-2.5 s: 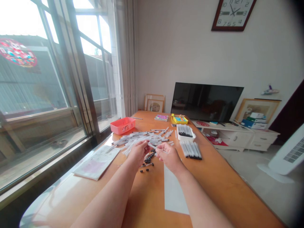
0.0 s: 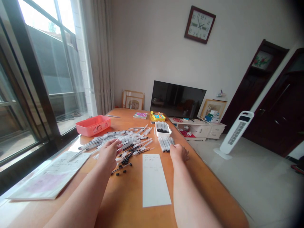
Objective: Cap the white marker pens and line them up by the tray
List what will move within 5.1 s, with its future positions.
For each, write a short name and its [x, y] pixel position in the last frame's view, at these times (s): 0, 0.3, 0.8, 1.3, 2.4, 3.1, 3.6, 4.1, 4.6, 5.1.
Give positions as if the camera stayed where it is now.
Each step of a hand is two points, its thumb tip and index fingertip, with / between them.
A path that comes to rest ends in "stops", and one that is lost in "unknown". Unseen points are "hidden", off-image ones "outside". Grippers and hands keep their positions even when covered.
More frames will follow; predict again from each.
white marker pen: hidden hidden hidden hidden hidden hidden [124, 146] [124, 144] [127, 144] [136, 147]
thin pen ink refill: hidden hidden hidden hidden [142, 156] [143, 148] [147, 144] [142, 146] [144, 145] [149, 147]
right hand: [168, 141]/[169, 145] [171, 141]/[171, 145] [177, 140]/[175, 141] [149, 146]/[150, 152] [147, 156]/[148, 157] [147, 151]/[148, 151] [153, 141]/[151, 140] [152, 140]/[149, 145] [153, 140]/[151, 144] [154, 137]/[153, 144]

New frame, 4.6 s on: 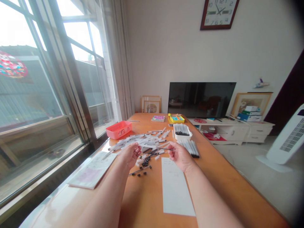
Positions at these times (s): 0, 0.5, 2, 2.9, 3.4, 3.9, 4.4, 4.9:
white marker pen: [146, 146] [155, 149] [162, 150] [140, 141] [160, 148] stops
left hand: [138, 144]/[137, 144] [148, 148]/[146, 148] [161, 158]/[160, 160] [146, 146]/[143, 146] [155, 155]/[154, 156] [154, 156]/[155, 157] stops
right hand: [171, 142]/[170, 147] [172, 140]/[171, 147] [167, 141]/[163, 144] [155, 165]/[155, 165] [170, 143]/[169, 142] [166, 144]/[167, 143] [165, 145]/[166, 145] [165, 147]/[165, 146]

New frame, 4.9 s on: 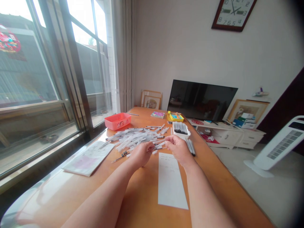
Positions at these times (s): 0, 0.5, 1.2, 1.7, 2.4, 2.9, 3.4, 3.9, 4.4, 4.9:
left hand: [151, 150]/[154, 151] [151, 150]/[154, 151] [149, 149]/[152, 151] [151, 148]/[154, 149] [162, 147]/[161, 153] [166, 149]/[163, 154] [165, 149]/[162, 154] [165, 148]/[161, 152] [164, 147]/[160, 152] [162, 148]/[158, 152]
right hand: [165, 142]/[165, 141] [165, 140]/[168, 145] [166, 138]/[164, 144] [166, 136]/[163, 140] [169, 134]/[163, 138] [168, 135]/[166, 139] [169, 136]/[167, 138] [170, 135]/[166, 137] [168, 135]/[168, 139] [167, 135]/[167, 140]

